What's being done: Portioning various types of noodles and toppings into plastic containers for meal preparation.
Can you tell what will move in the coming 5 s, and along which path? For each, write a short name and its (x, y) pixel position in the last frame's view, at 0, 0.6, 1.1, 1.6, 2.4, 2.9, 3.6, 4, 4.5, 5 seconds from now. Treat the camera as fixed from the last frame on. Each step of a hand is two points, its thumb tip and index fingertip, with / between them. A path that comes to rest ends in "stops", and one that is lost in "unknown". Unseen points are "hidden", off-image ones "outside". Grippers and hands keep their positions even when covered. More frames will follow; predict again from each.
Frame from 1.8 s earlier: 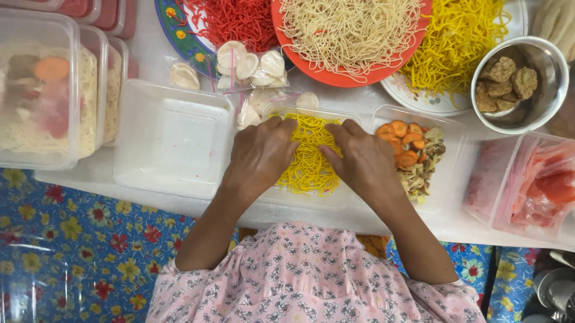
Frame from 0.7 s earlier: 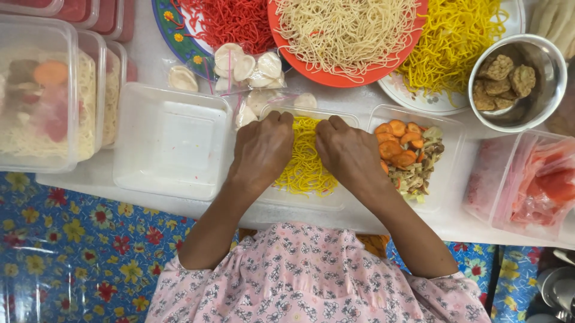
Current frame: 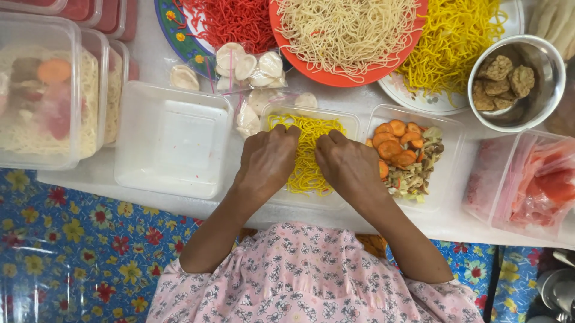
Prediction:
left hand: (286, 146)/(291, 140) (289, 163)/(289, 159) (290, 167)/(287, 164) (290, 173)/(283, 177) (283, 179)/(287, 176) (280, 164)/(277, 159) (283, 148)/(280, 146) (289, 145)/(287, 144) (283, 157)/(287, 153) (275, 142)/(278, 139)
right hand: (317, 152)/(322, 150) (320, 172)/(323, 161) (321, 175)/(321, 164) (320, 177)/(325, 173) (315, 180)/(318, 172) (322, 174)/(325, 158) (321, 157)/(323, 142) (326, 155)/(327, 147) (320, 160)/(322, 149) (312, 145)/(316, 125)

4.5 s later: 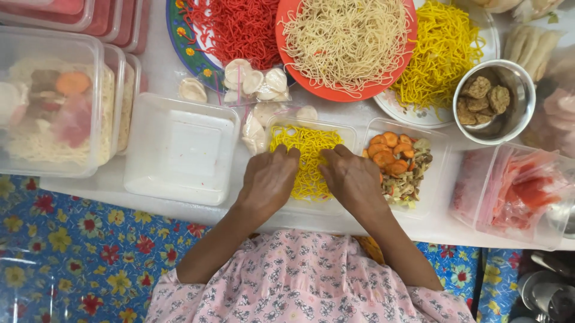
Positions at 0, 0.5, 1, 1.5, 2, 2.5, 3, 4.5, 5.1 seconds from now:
portion of yellow noodles: (308, 161) (305, 158) (305, 152) (306, 153) (310, 151) (311, 148) (312, 147) (307, 151) (309, 156)
left hand: (288, 166)/(291, 162) (281, 152)/(284, 149) (282, 153)/(285, 150) (278, 145)/(284, 144) (288, 140)/(293, 137) (291, 136)/(296, 132) (289, 145)/(296, 141) (285, 149)/(292, 147) (288, 151)/(294, 147)
right hand: (322, 169)/(323, 158) (316, 154)/(319, 137) (321, 150)/(322, 140) (322, 147)/(324, 138) (324, 141)/(324, 131) (322, 146)/(324, 142) (321, 161)/(330, 141) (317, 165)/(322, 152) (321, 162)/(325, 156)

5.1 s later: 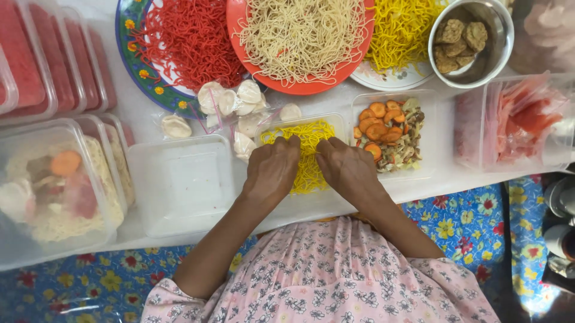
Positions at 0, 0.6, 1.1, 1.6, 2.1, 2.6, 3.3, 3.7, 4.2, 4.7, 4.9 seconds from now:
left hand: (285, 158)/(289, 152) (298, 164)/(297, 154) (298, 179)/(294, 173) (292, 167)/(286, 162) (297, 172)/(293, 168) (294, 181)/(293, 176) (291, 164)/(293, 157) (304, 181)/(307, 174) (289, 167)/(290, 166) stops
right hand: (319, 158)/(321, 150) (326, 164)/(327, 153) (323, 177)/(323, 163) (321, 160)/(320, 147) (326, 164)/(326, 152) (327, 182)/(327, 179) (319, 154)/(322, 151) (322, 171)/(325, 165) (318, 158)/(316, 149) (319, 160)/(316, 152) (318, 162)/(320, 162)

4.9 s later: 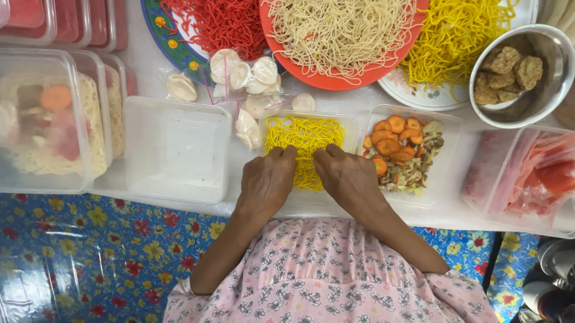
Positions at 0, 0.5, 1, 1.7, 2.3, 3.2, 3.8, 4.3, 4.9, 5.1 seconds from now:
small bunch of yellow noodles: hidden hidden hidden (488, 5) outside outside (530, 87) (312, 155) (307, 154) (305, 166)
left hand: (289, 162)/(290, 160) (294, 159)/(295, 149) (358, 145)/(355, 135) (459, 0)/(459, 0) (465, 2)/outside outside (504, 110)/(486, 97) (307, 165)/(297, 152) (299, 168)/(295, 159) (300, 177)/(305, 170)
right hand: (318, 161)/(321, 161) (317, 160)/(315, 145) (403, 129)/(404, 112) (470, 40)/(504, 8) (481, 32)/outside outside (532, 106)/(568, 83) (338, 163)/(331, 153) (335, 161)/(334, 150) (337, 158)/(333, 149)

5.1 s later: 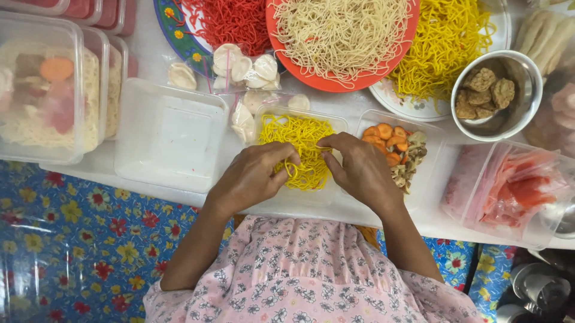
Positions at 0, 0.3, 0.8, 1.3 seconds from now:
left hand: (288, 169)/(293, 162) (275, 172)/(283, 164) (275, 137)/(272, 135) (283, 140)/(281, 137)
right hand: (324, 155)/(321, 147) (318, 155)/(315, 150) (320, 138)/(320, 129) (317, 142)/(319, 138)

